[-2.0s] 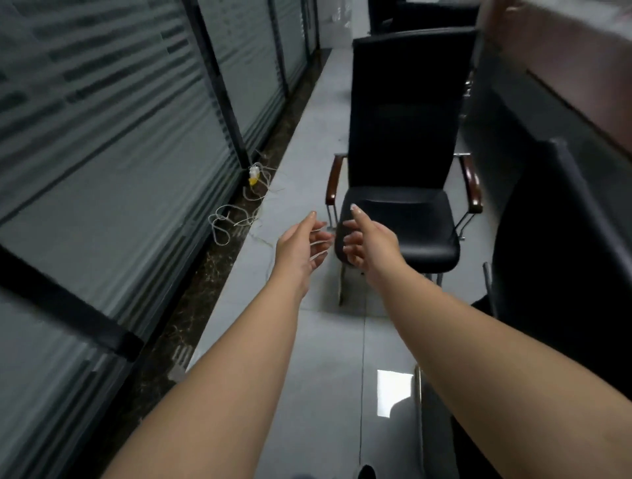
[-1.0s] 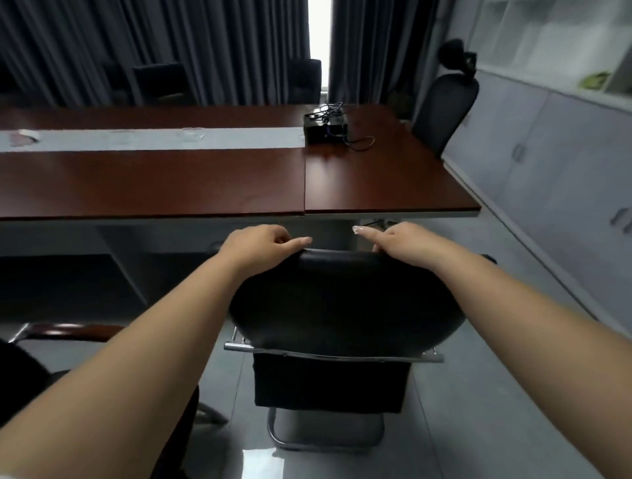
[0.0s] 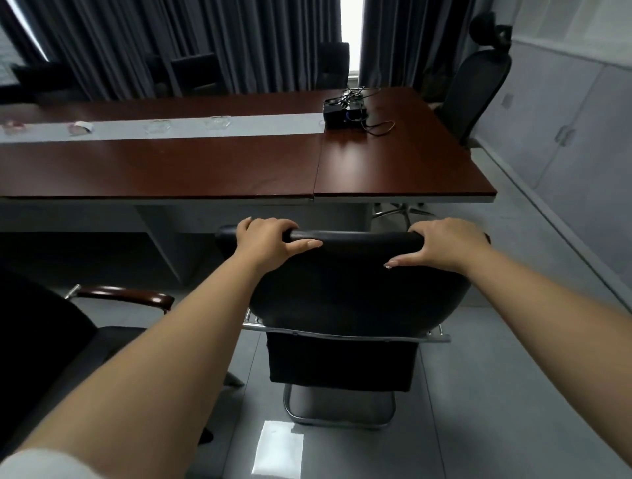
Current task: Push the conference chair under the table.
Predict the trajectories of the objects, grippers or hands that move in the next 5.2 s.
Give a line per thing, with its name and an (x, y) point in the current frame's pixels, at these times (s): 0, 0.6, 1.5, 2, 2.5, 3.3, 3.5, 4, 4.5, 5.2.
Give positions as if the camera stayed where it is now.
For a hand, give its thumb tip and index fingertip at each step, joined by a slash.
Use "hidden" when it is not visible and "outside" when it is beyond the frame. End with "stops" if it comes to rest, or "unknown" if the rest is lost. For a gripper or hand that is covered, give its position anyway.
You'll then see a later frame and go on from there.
black conference chair with one wooden armrest: (346, 311) (354, 324) (349, 322) (209, 366) stops
left hand: (319, 236)/(297, 226) (321, 248)/(296, 233) (306, 251)/(288, 229) (282, 306)/(281, 285) outside outside outside outside outside outside
right hand: (383, 261)/(408, 243) (393, 273)/(418, 253) (391, 266)/(406, 243) (349, 294)/(369, 270) outside outside outside outside outside outside

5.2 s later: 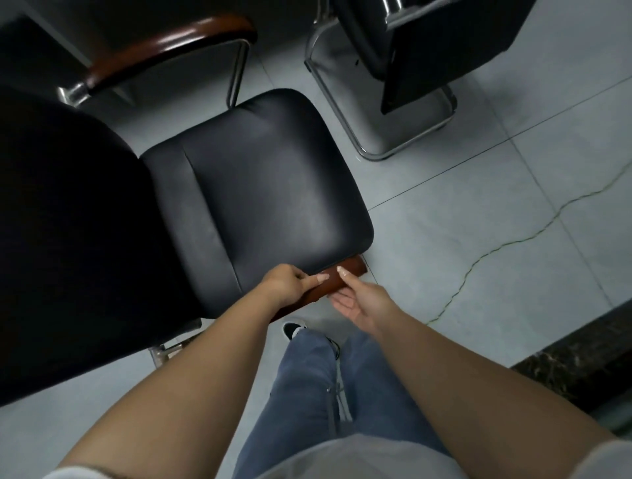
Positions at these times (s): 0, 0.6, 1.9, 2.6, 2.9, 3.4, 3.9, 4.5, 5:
black conference chair with wooden armrests: (173, 222) (170, 173) (209, 144) (203, 103) stops
left hand: (327, 273)/(312, 286) (320, 118)/(307, 150) (287, 222)/(307, 243) (38, 411)/(64, 409) outside outside outside outside outside
right hand: (335, 272)/(331, 279) (325, 116)/(328, 128) (304, 196)/(314, 191) (122, 351)/(119, 359) outside outside outside outside outside

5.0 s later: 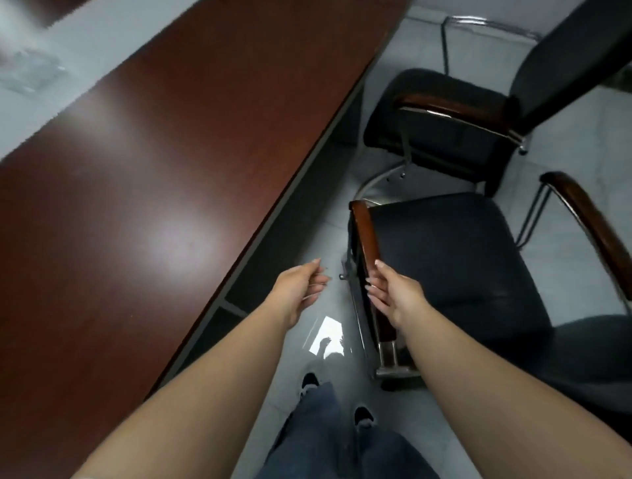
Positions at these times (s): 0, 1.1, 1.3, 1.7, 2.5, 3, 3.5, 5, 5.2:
black conference chair with wooden armrests: (484, 301) (480, 333) (486, 352) (490, 385) (504, 390) stops
left hand: (318, 258)/(326, 269) (373, 315)/(373, 326) (379, 368)/(384, 378) (382, 438)/(392, 443) outside outside outside unknown
right hand: (372, 262)/(369, 272) (385, 337)/(379, 354) (396, 396)/(394, 418) (405, 468)/(400, 476) outside outside outside outside outside

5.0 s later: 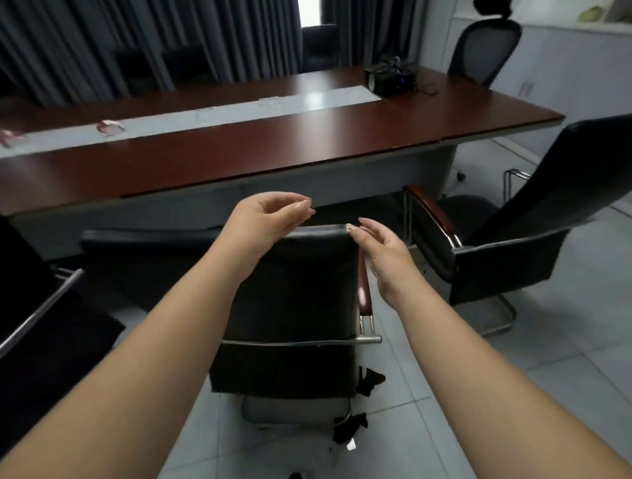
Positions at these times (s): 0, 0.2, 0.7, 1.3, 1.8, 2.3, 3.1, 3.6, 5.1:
black conference chair with wooden armrests: (281, 311) (276, 306) (291, 293) (297, 258) (307, 271) (311, 275) (292, 259) (295, 278) (285, 272)
left hand: (309, 203)/(314, 199) (316, 216)/(309, 206) (341, 206)/(329, 189) (361, 138)/(341, 135) (369, 164)/(356, 149) (327, 197)/(315, 175) (235, 168)/(223, 148) (235, 211)/(209, 201) (226, 191)/(205, 186)
right hand: (349, 223)/(354, 214) (339, 213)/(328, 213) (366, 171)/(356, 169) (355, 132)/(381, 127) (366, 145)/(390, 136) (362, 170)/(391, 137) (246, 165)/(266, 152) (245, 204)/(264, 186) (238, 186)/(252, 170)

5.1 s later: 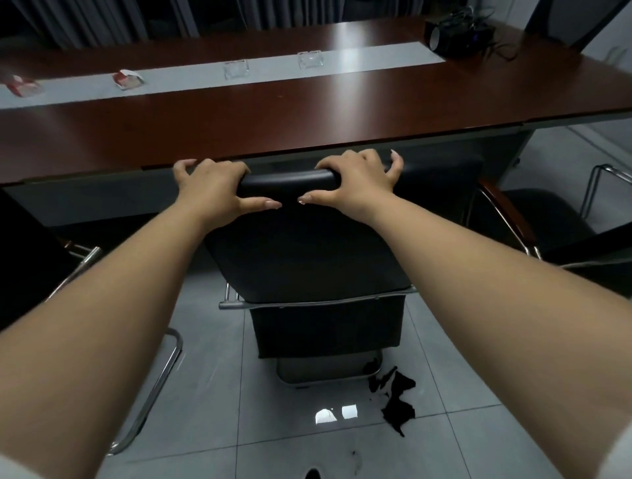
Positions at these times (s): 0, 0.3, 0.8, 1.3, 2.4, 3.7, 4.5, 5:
black conference chair with wooden armrests: (321, 272) (313, 275) (346, 258) (372, 251) (318, 251) stops
left hand: (280, 196)/(249, 182) (281, 204)/(254, 177) (377, 188)/(368, 149) (389, 175)/(377, 141) (365, 283)/(326, 237) outside (35, 239)/(52, 242) (48, 204)/(58, 206)
right hand: (298, 191)/(314, 164) (328, 190)/(351, 142) (415, 184)/(475, 178) (425, 169)/(477, 164) (380, 269)/(384, 266) outside (64, 223)/(62, 232) (72, 192)/(77, 203)

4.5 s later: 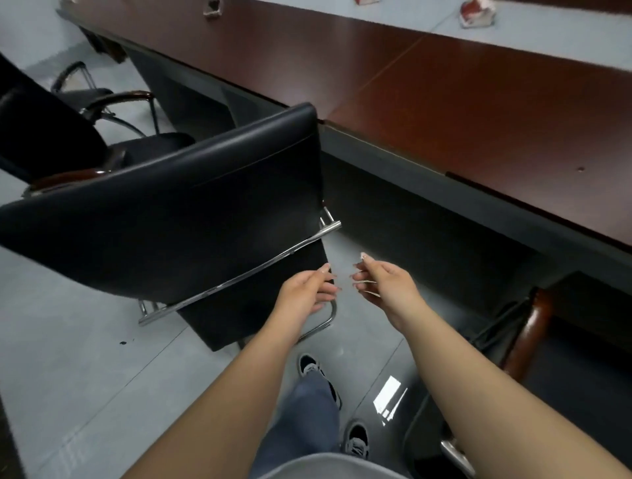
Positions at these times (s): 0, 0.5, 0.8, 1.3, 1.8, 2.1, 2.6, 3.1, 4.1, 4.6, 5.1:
black conference chair with wooden armrests: (207, 237) (207, 237) (207, 237) (207, 237) (260, 251) (259, 247) (254, 253) (248, 270) (226, 319) (241, 339) (258, 337)
left hand: (327, 263)/(337, 274) (347, 195)/(355, 203) (344, 189)/(356, 198) (325, 201)/(335, 216) (322, 211)/(326, 215) (325, 210)/(328, 212) (318, 220)/(328, 228) (320, 245)/(331, 259) (303, 314)/(323, 334) (325, 341)/(346, 366) (347, 392)/(357, 404)
right hand: (360, 256)/(352, 267) (376, 193)/(371, 205) (360, 173)/(359, 183) (332, 184)/(339, 188) (328, 205)/(334, 225) (331, 204)/(334, 225) (323, 219)/(335, 240) (329, 245)/(336, 270) (339, 330)/(328, 346) (353, 365)/(340, 379) (360, 399)/(344, 404)

